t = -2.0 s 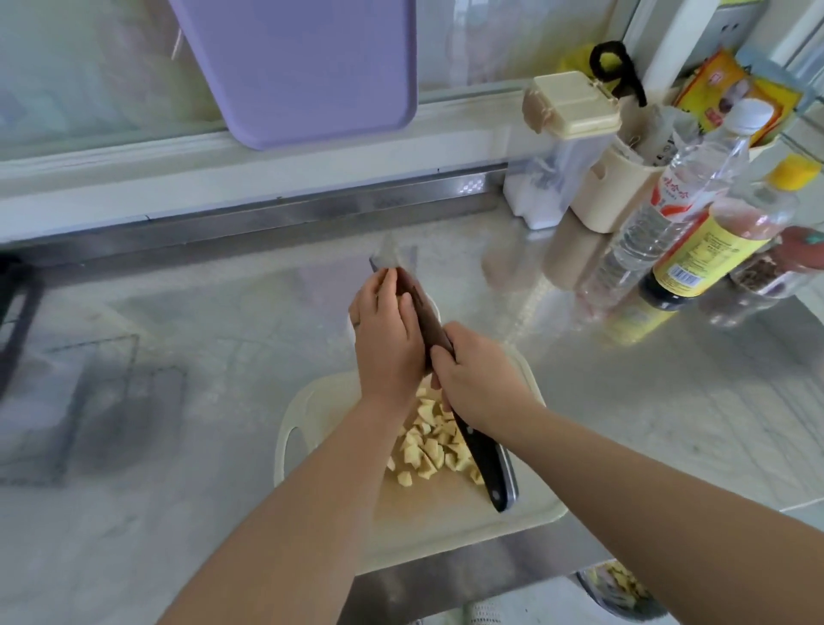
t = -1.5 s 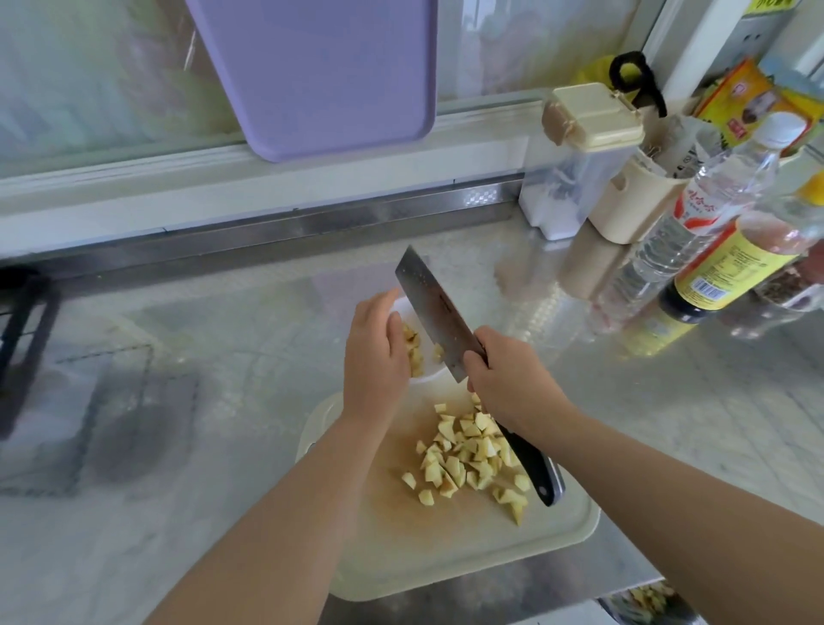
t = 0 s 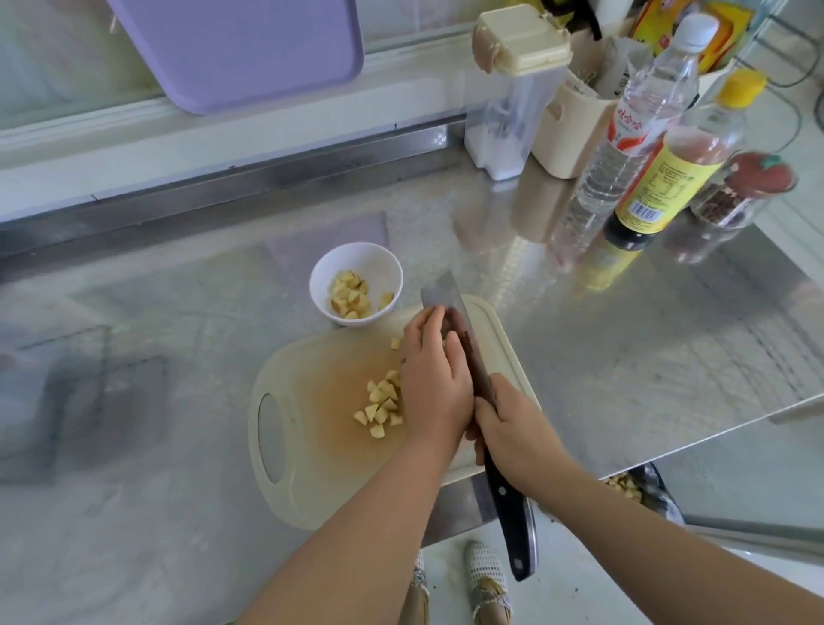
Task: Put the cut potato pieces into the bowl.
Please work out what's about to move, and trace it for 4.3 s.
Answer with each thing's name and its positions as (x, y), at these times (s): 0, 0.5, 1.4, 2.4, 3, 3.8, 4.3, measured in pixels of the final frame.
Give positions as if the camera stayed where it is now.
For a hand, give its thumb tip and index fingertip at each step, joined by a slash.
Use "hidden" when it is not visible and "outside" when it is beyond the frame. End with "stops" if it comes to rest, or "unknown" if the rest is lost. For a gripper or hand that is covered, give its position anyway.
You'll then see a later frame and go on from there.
cleaver with black handle: (482, 387) (399, 290) (399, 262) (524, 386) (465, 410) (417, 304) (423, 291)
heap of cut potato pieces: (382, 402) (382, 402) (382, 402) (423, 384) (429, 363) (407, 387) (407, 387)
left hand: (448, 337)/(443, 310) (351, 240)/(353, 221) (378, 303)/(380, 265) (465, 419)/(416, 357) (438, 355)/(424, 331) (335, 266)/(344, 246) (341, 294)/(353, 276)
right hand: (483, 403)/(477, 416) (399, 296)/(393, 308) (400, 266)/(399, 277) (525, 390)/(524, 403) (465, 420)/(465, 432) (424, 309)/(427, 314) (431, 292)/(433, 303)

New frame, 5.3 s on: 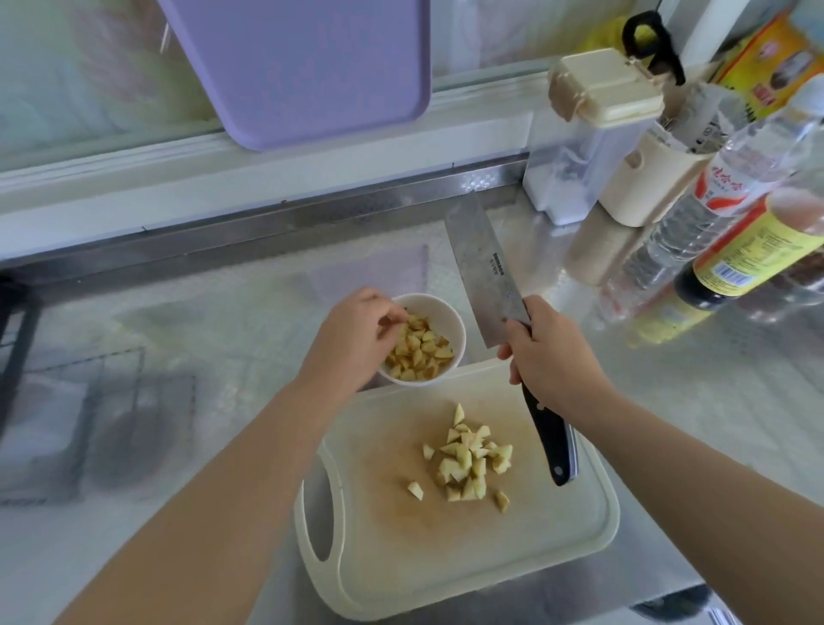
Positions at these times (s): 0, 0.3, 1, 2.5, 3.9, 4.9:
cleaver with black handle: (511, 325) (574, 424) (530, 511) (574, 464) (473, 357) (485, 361)
heap of cut potato pieces: (470, 460) (477, 462) (487, 446) (470, 472) (423, 343) (413, 338)
left hand: (398, 327)/(404, 317) (503, 482)/(469, 417) (488, 440)/(473, 403) (491, 491)/(457, 436) (404, 324)/(409, 287) (378, 368)/(385, 344)
right hand: (515, 324)/(509, 334) (574, 423)/(568, 432) (531, 525)/(532, 542) (576, 469)/(573, 483) (475, 356)/(471, 364) (508, 370)/(503, 358)

